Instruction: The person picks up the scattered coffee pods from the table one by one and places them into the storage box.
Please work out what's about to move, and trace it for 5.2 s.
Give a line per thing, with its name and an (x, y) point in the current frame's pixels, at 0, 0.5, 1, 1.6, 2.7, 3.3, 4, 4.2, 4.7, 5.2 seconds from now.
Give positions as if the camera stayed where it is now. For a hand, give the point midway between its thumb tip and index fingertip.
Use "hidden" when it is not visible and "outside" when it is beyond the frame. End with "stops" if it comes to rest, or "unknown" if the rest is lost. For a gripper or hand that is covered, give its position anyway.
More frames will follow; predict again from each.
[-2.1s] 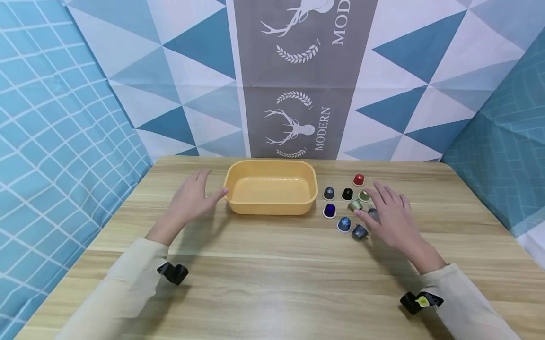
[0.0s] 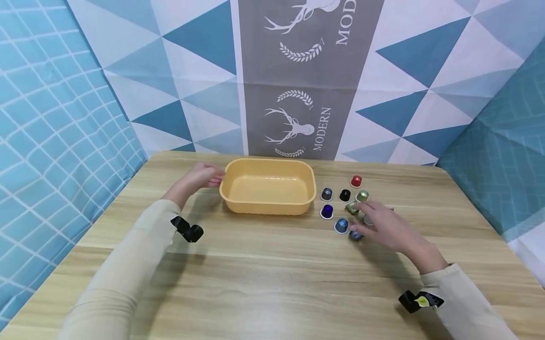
yellow plastic storage box: (267, 186) (268, 186) (268, 187) (265, 192) (266, 205) (267, 212) (267, 216) stops
dark gray coffee pod: (356, 235) (356, 235) (357, 233) (357, 235) (360, 237) (362, 234) (355, 224) (353, 220) (346, 213) (340, 208)
left hand: (219, 173) (219, 175) (219, 177) (215, 182) (214, 194) (213, 199) (213, 204) stops
right hand: (349, 220) (348, 227) (348, 233) (348, 238) (350, 240) (352, 237) (346, 227) (344, 224) (337, 218) (330, 213)

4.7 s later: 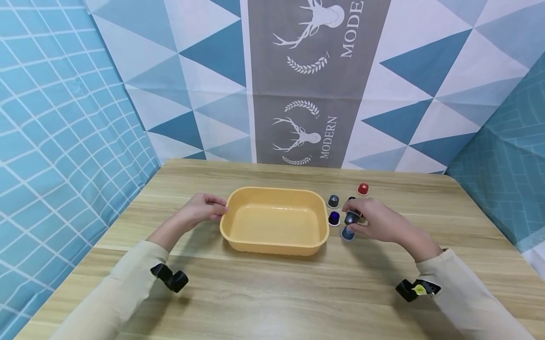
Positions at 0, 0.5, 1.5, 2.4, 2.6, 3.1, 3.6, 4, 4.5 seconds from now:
dark gray coffee pod: (352, 218) (345, 213) (329, 203) (308, 190) (303, 187) (294, 187) (284, 191) (278, 194) (272, 199)
right hand: (343, 223) (335, 218) (319, 207) (296, 194) (292, 190) (283, 191) (273, 196) (267, 198) (262, 203)

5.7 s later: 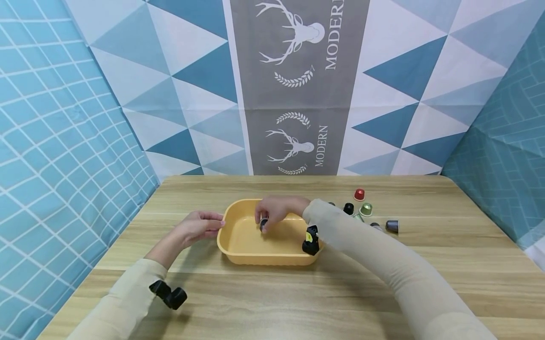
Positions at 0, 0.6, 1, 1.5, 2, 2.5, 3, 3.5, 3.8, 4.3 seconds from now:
right hand: (256, 230) (258, 232) (259, 226) (260, 219) (265, 216) (269, 218) (280, 220) (292, 222) (301, 224) (313, 225)

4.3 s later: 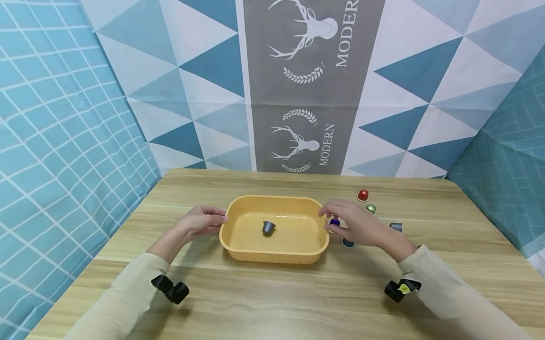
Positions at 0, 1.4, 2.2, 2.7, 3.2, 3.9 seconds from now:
light blue coffee pod: (347, 242) (347, 242) (348, 238) (347, 238) (348, 236) (344, 231)
right hand: (318, 224) (339, 236) (339, 242) (338, 243) (339, 241) (337, 237)

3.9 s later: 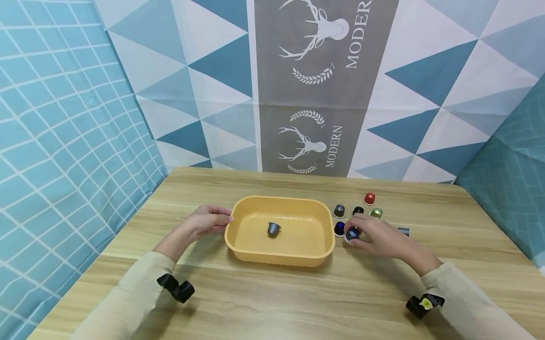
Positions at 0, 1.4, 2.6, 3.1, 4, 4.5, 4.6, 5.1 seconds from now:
light blue coffee pod: (352, 234) (335, 217) (317, 211) (305, 205) (289, 208) (285, 214) (285, 214) (285, 219)
right hand: (343, 240) (327, 223) (309, 219) (297, 213) (282, 217) (282, 222) stops

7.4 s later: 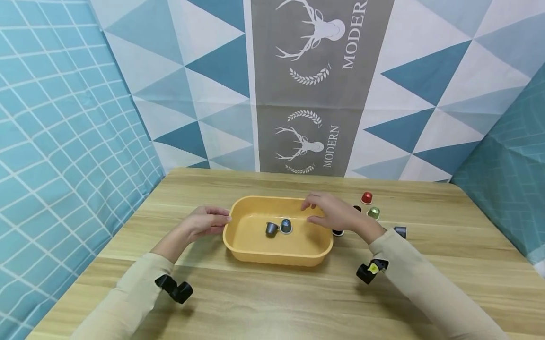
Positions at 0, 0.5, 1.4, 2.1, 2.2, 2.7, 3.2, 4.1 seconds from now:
dark purple coffee pod: (338, 232) (338, 232) (338, 232) (338, 227) (338, 226) (339, 223) (341, 219) (338, 211)
right hand: (300, 216) (314, 216) (332, 222) (330, 230) (330, 231) (331, 227) (334, 222) (331, 215)

